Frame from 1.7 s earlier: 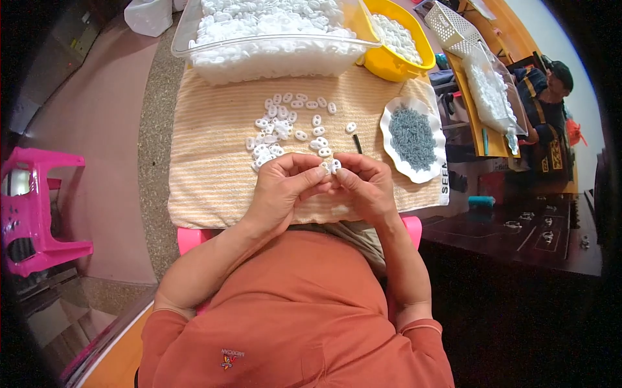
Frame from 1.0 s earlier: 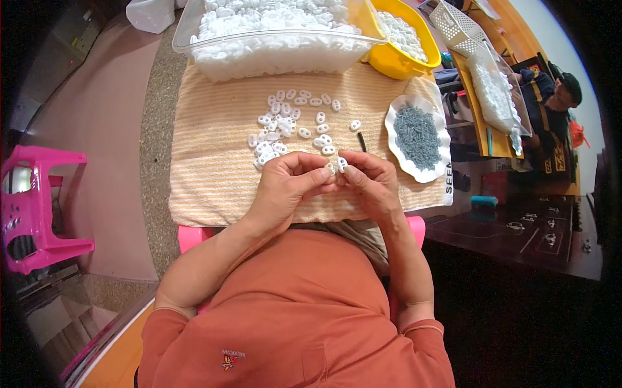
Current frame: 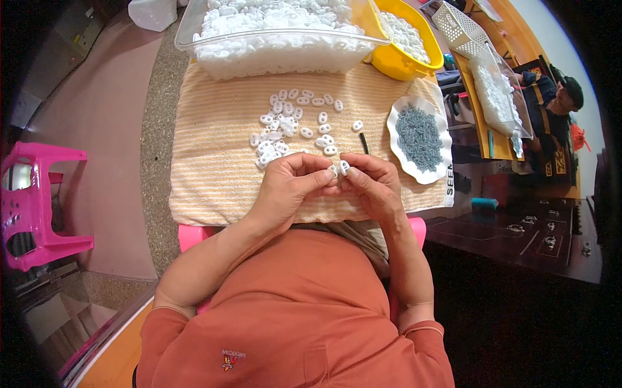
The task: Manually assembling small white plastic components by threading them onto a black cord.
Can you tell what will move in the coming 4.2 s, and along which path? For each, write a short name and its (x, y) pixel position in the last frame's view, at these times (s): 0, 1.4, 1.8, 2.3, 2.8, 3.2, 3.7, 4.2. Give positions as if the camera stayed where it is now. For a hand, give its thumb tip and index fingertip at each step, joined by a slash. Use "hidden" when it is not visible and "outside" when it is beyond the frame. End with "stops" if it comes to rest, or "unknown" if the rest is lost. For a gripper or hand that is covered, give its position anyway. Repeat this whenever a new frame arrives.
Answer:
white two-hole cord lock shell: (344, 168) (339, 172) (343, 173) (344, 176) (343, 181) (343, 180) (351, 180) (385, 150)
left hand: (328, 172)/(331, 166) (332, 175)/(334, 170) (332, 175)/(336, 168) (336, 179)/(333, 177) (336, 181)/(334, 181) (337, 180)/(335, 181) (339, 184)/(340, 181) (337, 178)/(339, 177)
right hand: (352, 171)/(341, 155) (345, 178)/(337, 162) (349, 179)/(341, 163) (351, 181)/(342, 166) (349, 190)/(342, 169) (345, 190)/(340, 167) (349, 188)/(348, 177) (381, 153)/(378, 143)

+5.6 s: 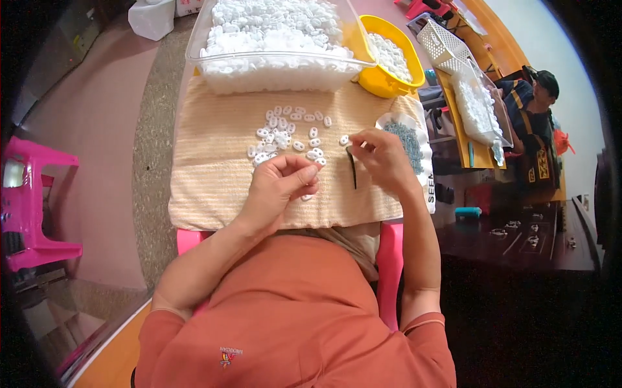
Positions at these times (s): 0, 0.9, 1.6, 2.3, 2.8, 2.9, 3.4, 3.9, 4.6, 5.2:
left hand: (313, 169)/(315, 169) (299, 155)/(299, 152) (273, 135)/(272, 131) (270, 135)/(268, 131) (269, 134)/(267, 130) (264, 131)/(262, 128) (237, 118)/(233, 113) unknown
right hand: (356, 149)/(355, 139) (329, 170)/(327, 163) (321, 168)/(319, 161) (315, 167)/(313, 159) (318, 157)/(317, 148) (317, 158)/(316, 146) (287, 165)/(283, 158) (286, 163)/(280, 158) (276, 162)/(283, 160) (288, 152)/(287, 149)

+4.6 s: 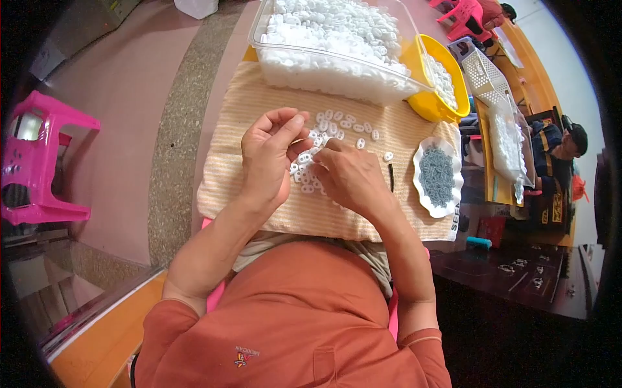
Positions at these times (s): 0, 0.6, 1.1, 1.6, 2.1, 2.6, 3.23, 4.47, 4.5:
small white cord lock plunger: hidden hidden hidden (358, 175) hidden hidden hidden (364, 194) (364, 194)
left hand: (297, 119)/(292, 113) (309, 124)/(306, 120) (350, 164)/(348, 161) (354, 173)/(355, 171) (358, 182)/(360, 178) (358, 184)/(361, 179) (358, 186)/(355, 184) (361, 196)/(363, 191) (362, 196)/(363, 191)
right hand: (319, 167)/(326, 166) (335, 159)/(334, 156) (358, 162)/(354, 167) (364, 178)/(358, 171) (398, 183)/(391, 182) (399, 200)/(400, 194) (379, 195)/(375, 187) (374, 197)/(372, 195) (373, 197)/(371, 195)

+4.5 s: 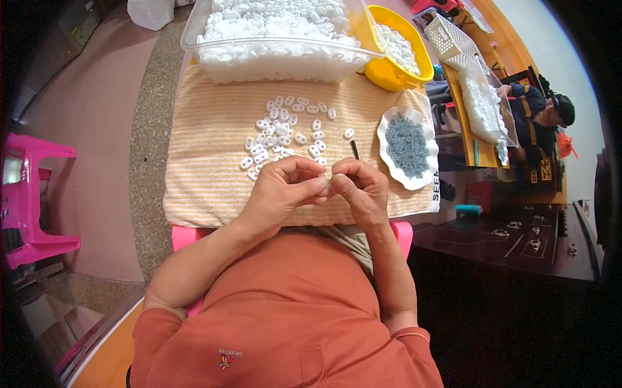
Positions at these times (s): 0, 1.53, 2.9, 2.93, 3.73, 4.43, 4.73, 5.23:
right hand: (335, 178)/(334, 176) (333, 176)/(327, 181) (328, 179)/(325, 182) (328, 178)/(324, 181) (331, 177)/(324, 181) (331, 177)/(326, 187) (332, 178)/(324, 179) (328, 181)/(322, 176)

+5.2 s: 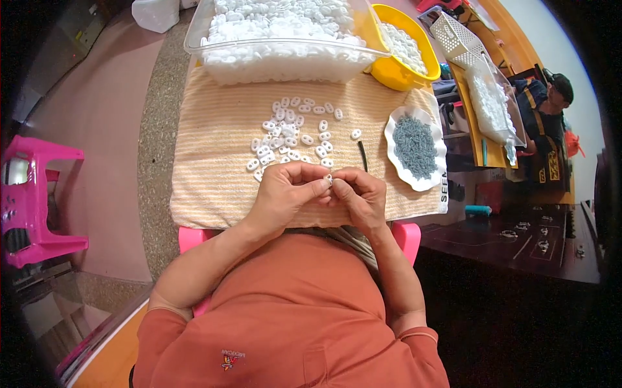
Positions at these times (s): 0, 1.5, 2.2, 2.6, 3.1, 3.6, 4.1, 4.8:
white two-hole cord lock shell: (327, 163) (327, 163) (327, 163) (327, 163) (327, 166) (334, 169) (336, 172) (342, 167)
small white cord lock plunger: (328, 179) (328, 179) (328, 180) (311, 159) (310, 153) (312, 157) (316, 163) (317, 165)
left hand: (325, 181)/(329, 175) (324, 183)/(328, 175) (324, 183)/(328, 176) (307, 161)/(309, 154) (303, 157)/(306, 151) (306, 161)/(309, 155) (310, 166)/(312, 159) (312, 168)/(314, 161)
right hand: (335, 182)/(329, 178) (336, 184)/(332, 177) (337, 184)/(332, 177) (341, 171)/(338, 160) (329, 171)/(333, 164) (333, 176)/(333, 164) (333, 180)/(332, 165) (341, 170)/(336, 160)

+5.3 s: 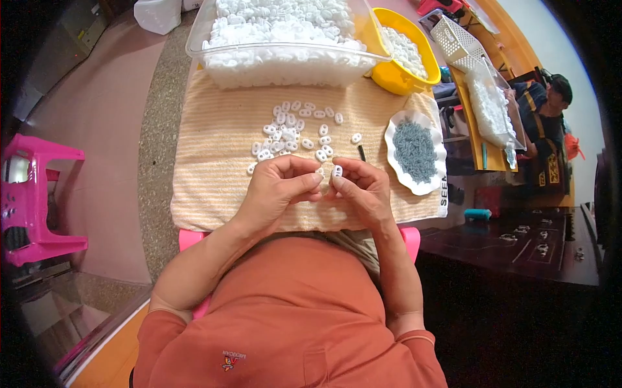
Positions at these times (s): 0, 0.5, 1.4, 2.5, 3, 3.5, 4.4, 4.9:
white two-hole cord lock shell: (337, 172) (336, 175) (337, 176) (332, 180) (331, 182) (332, 183) (333, 184) (334, 190)
small white cord lock plunger: (320, 173) (322, 175) (322, 176) (324, 181) (324, 183) (325, 184) (326, 187) (327, 191)
left hand: (316, 175)/(318, 169) (317, 178)/(320, 171) (318, 179)/(320, 172) (322, 182)/(324, 177) (320, 184)/(323, 179) (320, 186)/(323, 181) (323, 188)/(320, 185) (324, 192)/(321, 193)
right hand: (337, 180)/(333, 163) (336, 182)/(332, 168) (337, 184)/(334, 167) (332, 189)/(329, 170) (333, 191)/(329, 172) (333, 193)/(328, 175) (334, 197)/(331, 178) (333, 202)/(329, 182)

